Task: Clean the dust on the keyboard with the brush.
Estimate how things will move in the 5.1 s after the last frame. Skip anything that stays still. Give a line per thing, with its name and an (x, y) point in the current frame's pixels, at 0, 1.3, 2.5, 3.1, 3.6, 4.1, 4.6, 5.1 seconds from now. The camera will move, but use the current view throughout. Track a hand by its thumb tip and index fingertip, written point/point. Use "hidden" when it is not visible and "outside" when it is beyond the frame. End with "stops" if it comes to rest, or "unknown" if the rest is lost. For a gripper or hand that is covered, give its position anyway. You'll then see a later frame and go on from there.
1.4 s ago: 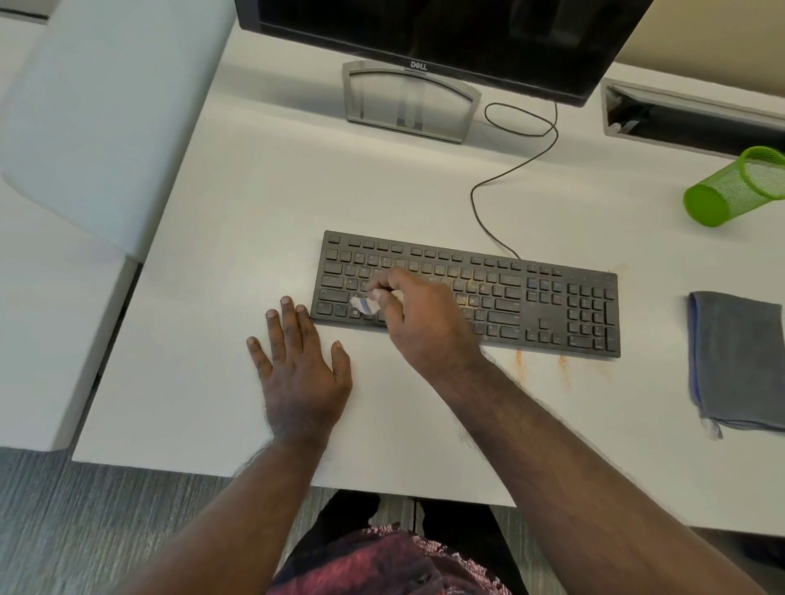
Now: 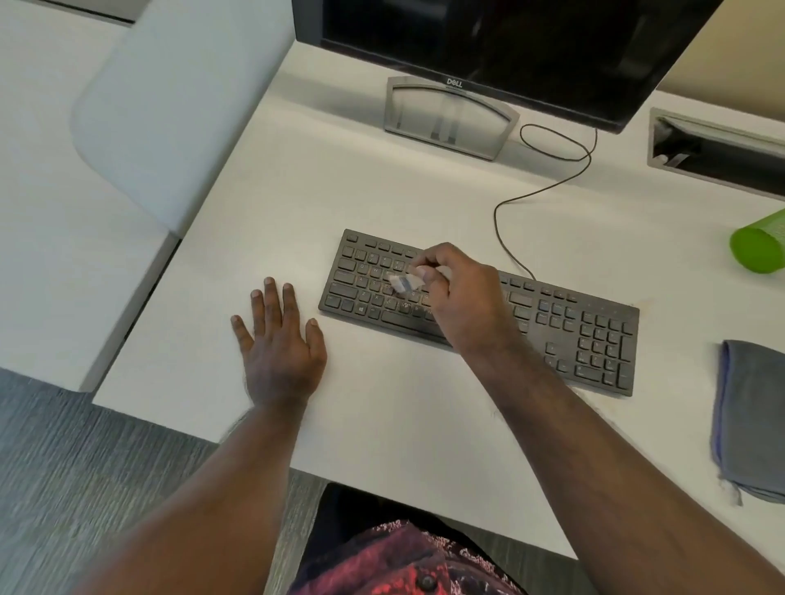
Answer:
small white brush with blue band: (415, 281) (368, 270) (375, 271) (335, 278) (332, 275) (474, 275) (422, 263) (396, 264)
right hand: (422, 266)/(414, 267) (375, 259)/(368, 257) (391, 254)/(375, 250) (341, 264)/(326, 260) (342, 263)/(329, 260) (482, 261)/(470, 257) (433, 258)/(419, 257) (399, 252)/(386, 253)

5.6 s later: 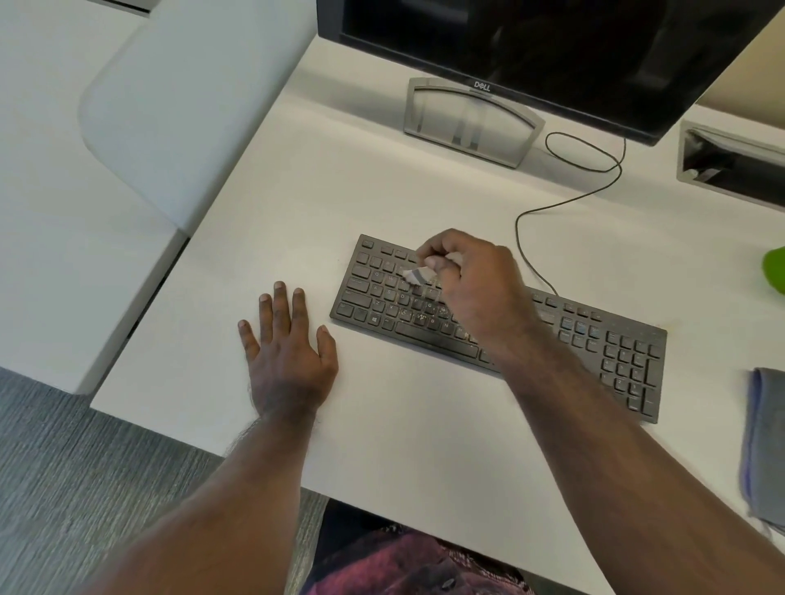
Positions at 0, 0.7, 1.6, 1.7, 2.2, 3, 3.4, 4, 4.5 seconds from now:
small white brush with blue band: (428, 272) (398, 280) (353, 271) (349, 268) (373, 265) (394, 243) (467, 275) (449, 272) (426, 259)
right hand: (430, 256)/(419, 257) (409, 265)/(395, 262) (362, 265)/(348, 262) (360, 260)/(346, 257) (383, 256)/(369, 254) (405, 234)/(392, 229) (474, 259)/(462, 262) (458, 261)/(446, 264) (437, 251)/(425, 249)

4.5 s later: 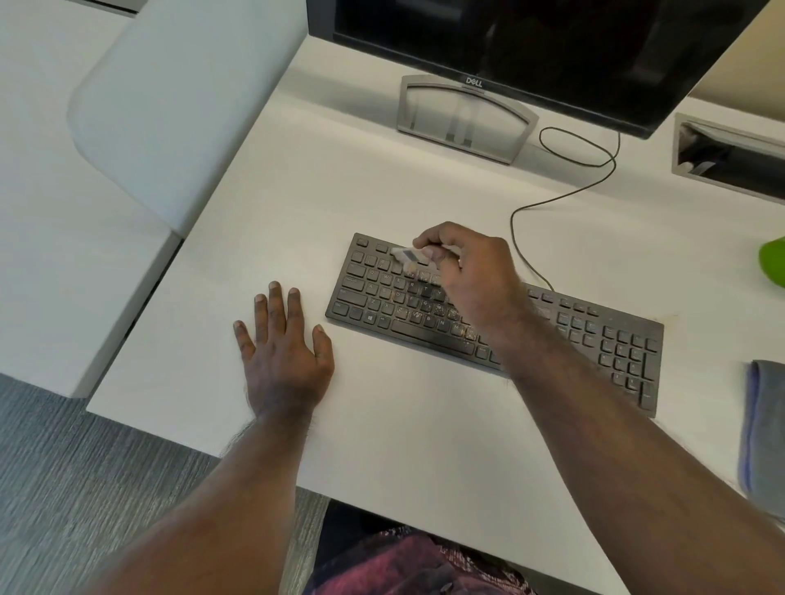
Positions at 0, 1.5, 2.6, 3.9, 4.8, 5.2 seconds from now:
small white brush with blue band: (420, 256) (530, 299) (529, 291) (560, 294) (558, 307) (566, 295)
right hand: (430, 248)/(418, 246) (542, 278)/(530, 282) (550, 281)/(537, 277) (578, 279)/(566, 278) (577, 295)/(565, 294) (583, 288)/(571, 283)

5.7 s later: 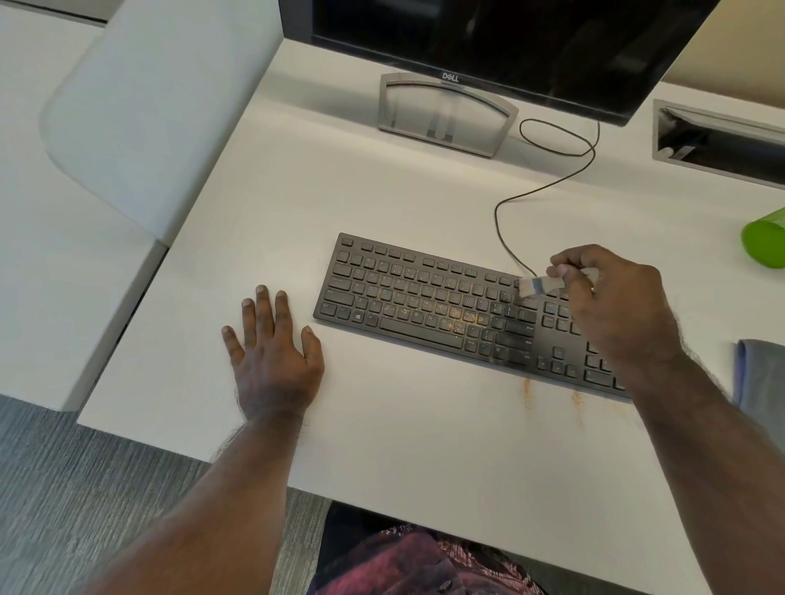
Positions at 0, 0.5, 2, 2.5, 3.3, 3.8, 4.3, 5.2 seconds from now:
small white brush with blue band: (551, 283) (558, 278) (498, 262) (478, 283) (465, 312) (470, 331) (493, 331) (486, 328)
right hand: (564, 266)/(554, 263) (580, 260)/(569, 254) (514, 246)/(505, 238) (493, 262)/(480, 257) (476, 293)/(463, 292) (475, 316)/(464, 314) (507, 311)/(496, 310) (498, 313)/(486, 312)

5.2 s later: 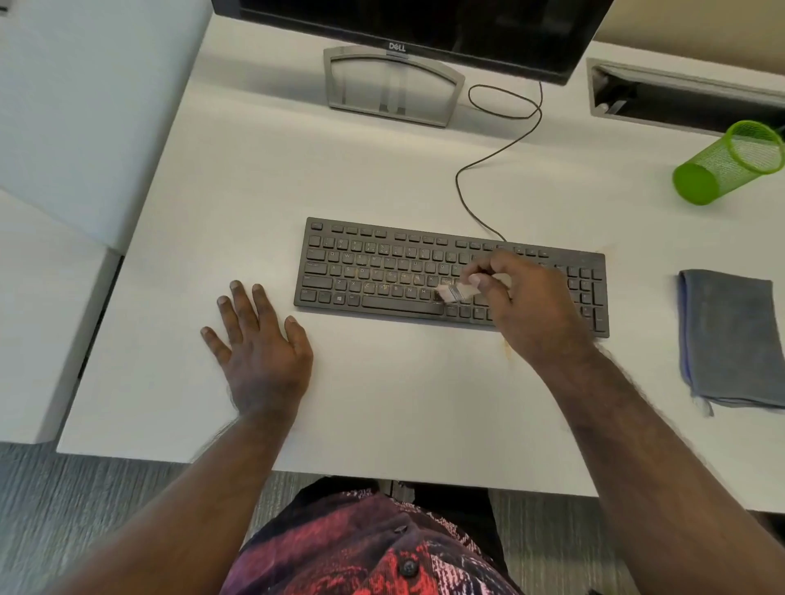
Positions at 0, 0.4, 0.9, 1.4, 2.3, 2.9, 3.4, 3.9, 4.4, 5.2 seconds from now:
small white brush with blue band: (466, 290) (483, 276) (471, 284) (467, 283) (461, 287) (469, 288) (479, 315) (469, 310) (480, 283) (419, 267)
right hand: (476, 274)/(464, 274) (494, 260)/(483, 260) (483, 265)/(474, 267) (467, 270)/(457, 271) (467, 264)/(461, 267) (484, 265)/(470, 264) (489, 291)/(476, 288) (484, 295)/(470, 293) (490, 274)/(476, 269) (415, 246)/(405, 249)

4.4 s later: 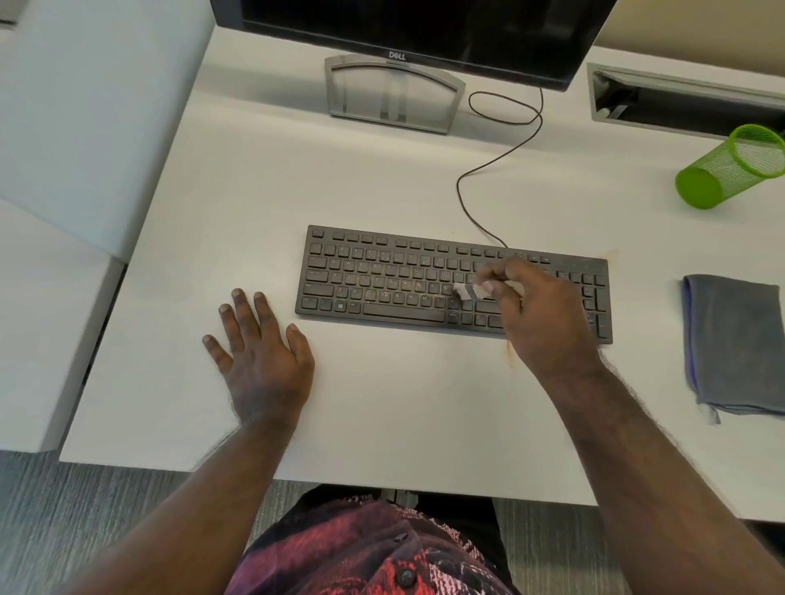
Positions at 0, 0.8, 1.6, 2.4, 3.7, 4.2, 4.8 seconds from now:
small white brush with blue band: (481, 291) (419, 275) (381, 273) (377, 275) (330, 295) (340, 306) (419, 274)
right hand: (490, 281)/(477, 276) (415, 254)/(406, 257) (374, 245)/(363, 246) (381, 256)/(370, 255) (328, 278)/(318, 282) (337, 279)/(328, 281) (423, 252)/(415, 254)

